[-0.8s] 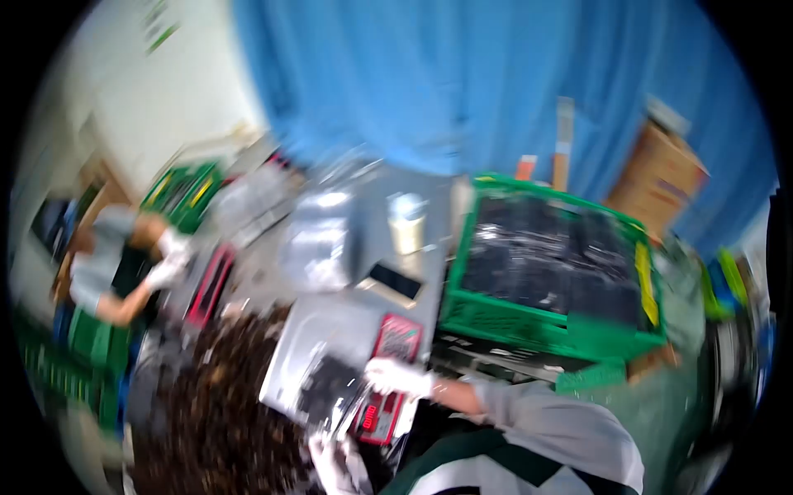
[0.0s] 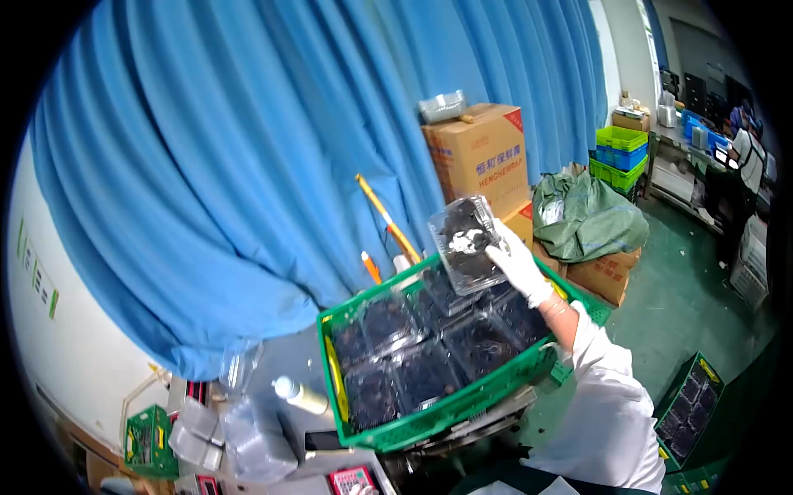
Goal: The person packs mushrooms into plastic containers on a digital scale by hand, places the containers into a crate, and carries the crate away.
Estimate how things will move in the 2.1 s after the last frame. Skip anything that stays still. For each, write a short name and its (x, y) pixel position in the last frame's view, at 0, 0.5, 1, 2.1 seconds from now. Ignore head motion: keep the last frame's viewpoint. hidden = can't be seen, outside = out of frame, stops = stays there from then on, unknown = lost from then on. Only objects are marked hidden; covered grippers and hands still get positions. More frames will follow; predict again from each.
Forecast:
clear plastic container of dark mushrooms: (468, 244) (485, 276) (485, 277) (748, 315)
green crate of packed mushroom containers: (436, 353) (463, 331) (486, 311) (709, 302)

